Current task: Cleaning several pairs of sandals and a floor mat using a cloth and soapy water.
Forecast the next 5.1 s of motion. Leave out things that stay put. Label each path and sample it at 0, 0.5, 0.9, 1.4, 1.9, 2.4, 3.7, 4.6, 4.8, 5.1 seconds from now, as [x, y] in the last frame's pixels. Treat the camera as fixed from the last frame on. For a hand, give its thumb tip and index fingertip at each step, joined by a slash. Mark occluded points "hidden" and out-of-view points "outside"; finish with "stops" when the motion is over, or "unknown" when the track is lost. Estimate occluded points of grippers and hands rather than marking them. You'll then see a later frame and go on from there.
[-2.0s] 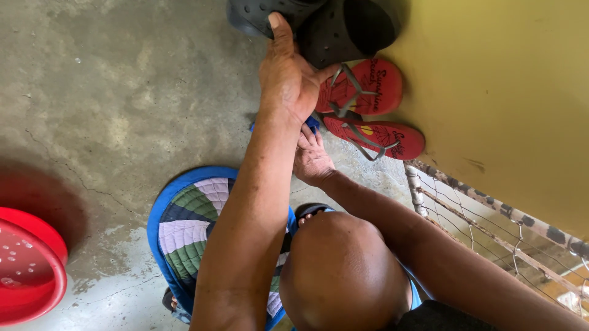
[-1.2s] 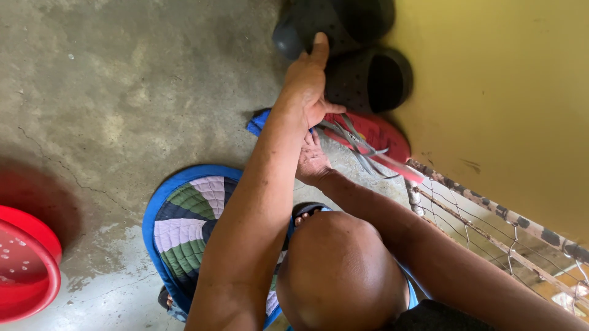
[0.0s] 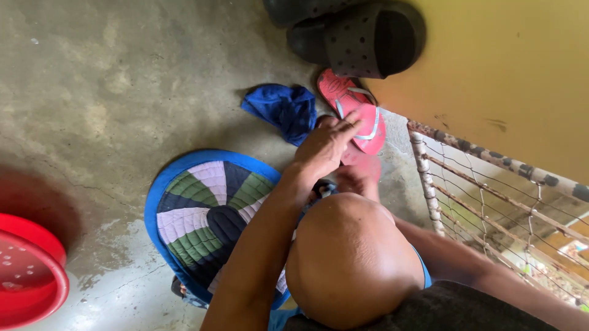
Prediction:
blue cloth: [281, 109] [281, 109] [281, 109] [281, 109] [281, 109] [281, 109] [281, 109] [281, 109] [251, 173] [236, 170]
red flip-flop: [352, 110] [325, 114] [322, 116] [369, 143] [443, 198] [419, 186] [360, 138] [322, 127] stops
red flip-flop: [361, 161] [356, 151] [342, 128] [335, 134] [383, 150] [394, 151] [377, 124] [390, 123] stops
left hand: [342, 143]/[356, 121] [322, 137]/[320, 132] [297, 129]/[295, 113] [314, 121]/[308, 117] [364, 137]/[362, 133] [372, 138]/[372, 133] [368, 107]/[366, 101] [295, 153]/[294, 123] [259, 152]/[270, 132] [239, 140]/[245, 128]
right hand: [339, 187]/[338, 174] [358, 169]/[365, 153] [363, 154]/[356, 101] [344, 151]/[357, 120] [401, 153]/[407, 152] [428, 153]/[431, 155] [407, 130]/[410, 133] [378, 164]/[398, 152] [333, 194]/[339, 173] [285, 180]/[278, 145]

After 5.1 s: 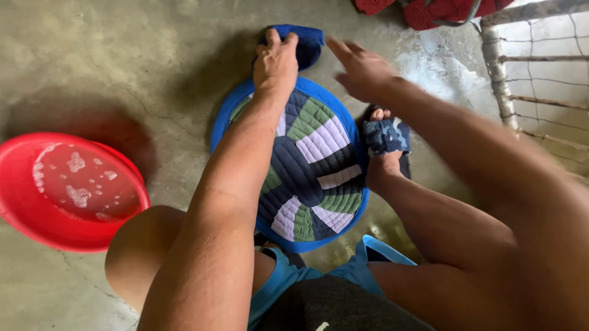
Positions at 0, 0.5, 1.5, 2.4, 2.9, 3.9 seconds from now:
blue cloth: [293, 48] [278, 54] [153, 58] [114, 70] [109, 56] [68, 68]
left hand: [287, 52]/[292, 41] [302, 74]/[302, 47] [190, 74]/[176, 34] [150, 66]/[106, 34] [145, 44]/[101, 14] [96, 47]/[58, 34]
right hand: [337, 82]/[329, 43] [306, 81]/[318, 50] [274, 112]/[268, 71] [276, 109]/[269, 66] [279, 107]/[269, 67] outside

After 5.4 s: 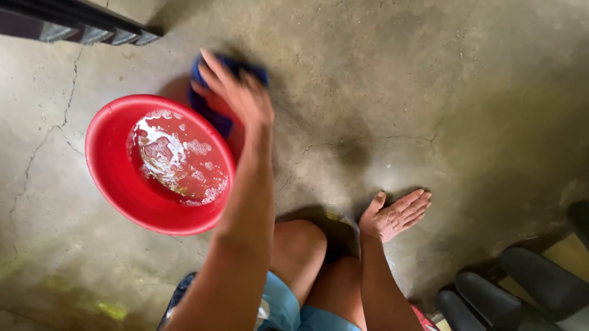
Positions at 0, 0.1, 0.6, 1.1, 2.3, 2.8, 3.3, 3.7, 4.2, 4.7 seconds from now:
blue cloth: [225, 90] [228, 66] [241, 61] [230, 55] [209, 79] [302, 123] [305, 120] [300, 98] [344, 147] [354, 152]
left hand: [245, 76]/[208, 53] [251, 57]/[219, 28] [262, 56]/[230, 32] [251, 46]/[216, 24] [224, 65]/[187, 49] [329, 137]/[328, 100] [320, 115]/[327, 81] [322, 105]/[321, 67] [365, 164]/[374, 136] [332, 136]/[342, 112]
right hand: [383, 191]/[423, 190] [382, 190]/[423, 191] [383, 189]/[424, 190] [383, 191]/[424, 191] [375, 174]/[412, 166] [373, 176]/[412, 166] [373, 175]/[409, 165] [372, 176]/[409, 165] [384, 184]/[415, 170] [352, 166]/[363, 143]

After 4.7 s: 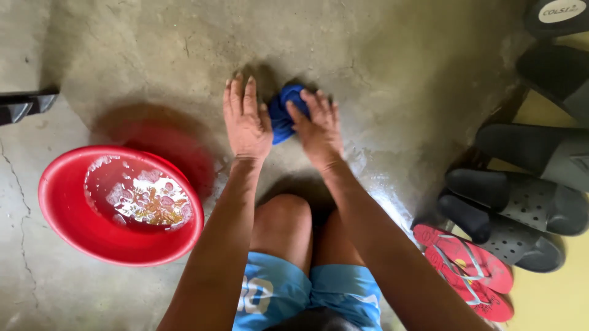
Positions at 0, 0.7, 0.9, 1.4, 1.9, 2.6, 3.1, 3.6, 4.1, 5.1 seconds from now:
blue cloth: [289, 110] [340, 56] [306, 118] [340, 128] [369, 130] [396, 81] [428, 95] [393, 147] [418, 177] [392, 158]
pair of dark gray logo slides: [552, 124] [552, 124] [552, 124] [552, 124] [552, 124] [552, 124] [552, 124] [552, 124] [559, 116] [371, 90]
left hand: [257, 104]/[251, 79] [271, 93]/[254, 64] [273, 93]/[256, 65] [273, 93]/[258, 64] [275, 92]/[260, 64] [330, 115]/[333, 86] [332, 114]/[334, 87] [558, 137]/[545, 94] [585, 129]/[568, 92] [383, 105]/[372, 98]
right hand: [296, 123]/[291, 97] [336, 81]/[339, 56] [312, 131]/[301, 114] [340, 137]/[332, 121] [366, 137]/[368, 121] [383, 101]/[408, 85] [418, 114]/[444, 100] [388, 171]/[408, 156] [397, 186]/[405, 167] [393, 175]/[402, 150]

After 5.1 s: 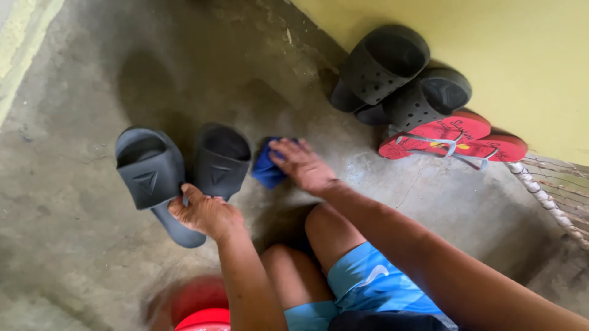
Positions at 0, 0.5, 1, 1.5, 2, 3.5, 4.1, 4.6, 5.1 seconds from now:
blue cloth: [274, 162] [295, 118] [294, 74] [288, 37] [281, 48] [215, 25] [268, 47] [252, 58] [300, 135]
pair of dark gray logo slides: [184, 177] [198, 159] [202, 154] [201, 156] [203, 155] [203, 132] [209, 133] [208, 129] [218, 118]
left hand: [190, 183]/[182, 188] [216, 154]/[189, 161] [220, 154]/[195, 156] [221, 154]/[194, 156] [222, 155]/[195, 157] [223, 136]/[199, 134] [230, 135]/[205, 129] [227, 134]/[201, 126] [220, 133]/[204, 114]
right hand: [292, 167]/[272, 149] [297, 128]/[296, 101] [295, 85]/[309, 57] [297, 53]/[305, 22] [300, 64]/[308, 31] [236, 41]/[224, 11] [271, 47]/[265, 35] [278, 66]/[268, 44] [309, 144]/[298, 124]

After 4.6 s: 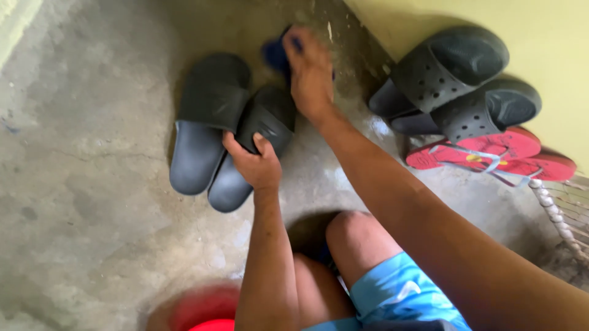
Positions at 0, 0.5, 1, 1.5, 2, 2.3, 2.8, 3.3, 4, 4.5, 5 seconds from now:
blue cloth: [287, 53] [332, 141] [341, 147] [351, 141] [352, 142] [353, 142] [335, 145] [221, 168] [200, 178] [159, 234] [135, 223]
pair of dark gray logo slides: [232, 129] [251, 119] [336, 21] [368, 2] outside outside outside stops
left hand: [256, 137]/[227, 125] [259, 137]/[238, 114] [327, 37]/[325, 17] [358, 7]/outside outside outside [310, 105]/[285, 89] [229, 177]/[194, 169] [219, 173]/[183, 174] [135, 247]/[117, 254] [154, 223]/[130, 216]
right hand: [314, 64]/[308, 39] [341, 151]/[332, 129] [347, 159]/[338, 139] [344, 159]/[337, 143] [342, 159]/[337, 143] [340, 160]/[337, 143] [343, 157]/[334, 134] [250, 164]/[229, 143] [274, 130]/[263, 107] [202, 132]/[188, 109] [176, 141]/[173, 108]

